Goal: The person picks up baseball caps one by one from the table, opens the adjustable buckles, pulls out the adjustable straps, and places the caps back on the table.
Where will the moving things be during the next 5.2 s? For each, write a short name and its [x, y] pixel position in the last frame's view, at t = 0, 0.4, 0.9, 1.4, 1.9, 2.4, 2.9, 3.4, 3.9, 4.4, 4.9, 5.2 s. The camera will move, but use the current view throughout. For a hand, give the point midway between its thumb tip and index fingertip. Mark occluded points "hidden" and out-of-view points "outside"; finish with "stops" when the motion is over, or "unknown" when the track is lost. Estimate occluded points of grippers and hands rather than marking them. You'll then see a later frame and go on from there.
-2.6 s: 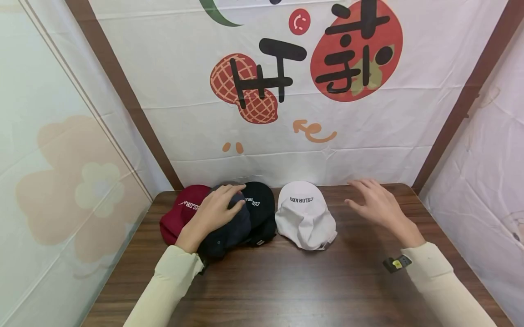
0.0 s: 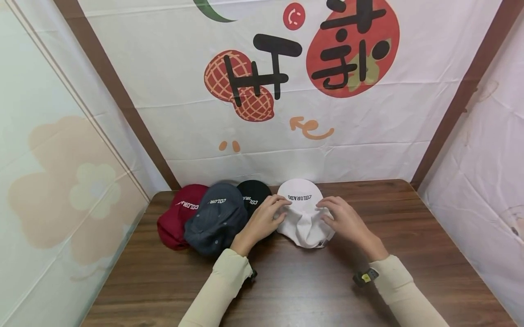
white baseball cap: [304, 213] [304, 213] [305, 215] [304, 217] [305, 222] [305, 225] [304, 227] [305, 226] [308, 224] [310, 219] [312, 213] [311, 212]
left hand: [278, 208] [281, 209] [282, 212] [281, 211] [281, 208] [281, 205] [281, 203] [279, 200] [275, 201] [266, 206] [277, 217] [277, 216]
right hand: [309, 211] [307, 214] [306, 214] [306, 211] [306, 209] [306, 206] [307, 203] [308, 200] [312, 197] [317, 194] [320, 190] [321, 190]

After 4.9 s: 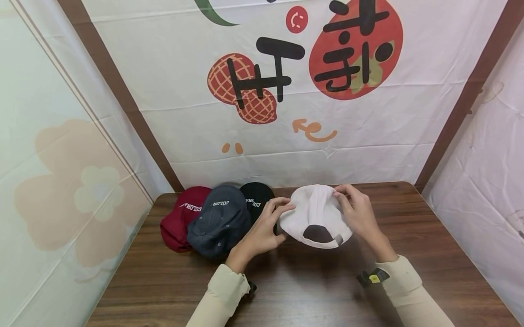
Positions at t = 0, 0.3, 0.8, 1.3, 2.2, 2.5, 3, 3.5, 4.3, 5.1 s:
white baseball cap: [315, 215] [314, 214] [316, 213] [319, 211] [311, 211] [309, 212] [309, 215] [310, 229] [310, 237] [311, 240]
left hand: [279, 219] [280, 218] [277, 213] [282, 206] [274, 197] [273, 196] [270, 197] [268, 200] [273, 204] [301, 202]
right hand: [323, 192] [324, 192] [323, 191] [327, 189] [319, 199] [306, 223] [323, 210] [325, 205] [326, 204] [322, 202]

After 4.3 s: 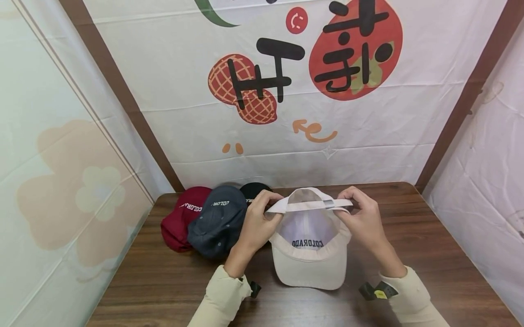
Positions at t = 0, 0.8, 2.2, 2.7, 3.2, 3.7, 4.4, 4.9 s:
white baseball cap: [309, 237] [310, 240] [309, 252] [312, 261] stops
left hand: [273, 204] [301, 202] [308, 206] [306, 205] [305, 205] [303, 205] [297, 201] [302, 211]
right hand: [326, 204] [321, 202] [311, 207] [308, 208] [309, 209] [308, 210] [312, 209] [313, 208]

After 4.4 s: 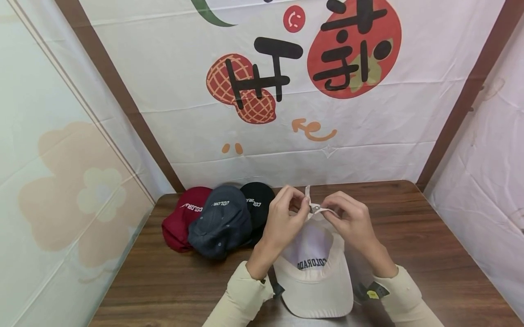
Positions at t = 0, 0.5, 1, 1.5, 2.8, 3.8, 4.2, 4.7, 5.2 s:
left hand: [296, 200] [301, 210] [300, 210] [301, 209] [296, 207] [295, 208] [304, 211] stops

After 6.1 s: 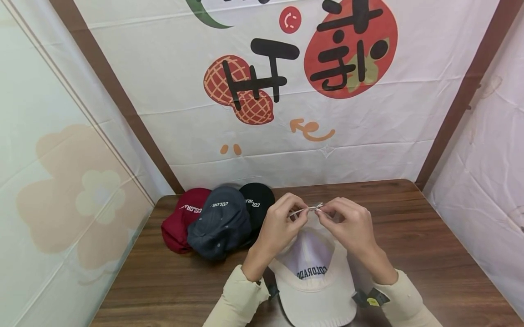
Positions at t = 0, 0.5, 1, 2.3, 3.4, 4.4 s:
white baseball cap: [313, 268] [313, 268] [314, 267] [314, 265] [312, 266] [303, 255]
left hand: [295, 209] [293, 209] [289, 205] [290, 214] [295, 214] [279, 198]

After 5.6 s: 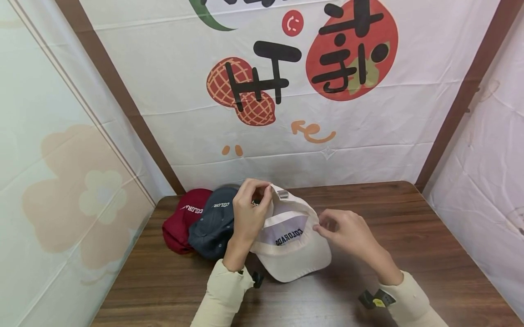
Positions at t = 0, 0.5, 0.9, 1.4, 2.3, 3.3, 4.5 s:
white baseball cap: [287, 234] [299, 222] [306, 214] [318, 205] [339, 198] [348, 203] [352, 212]
left hand: [259, 186] [261, 186] [269, 188] [287, 193] [327, 203] [349, 213] [360, 230]
right hand: [305, 227] [315, 217] [324, 209] [338, 201] [359, 192] [370, 196] [372, 210]

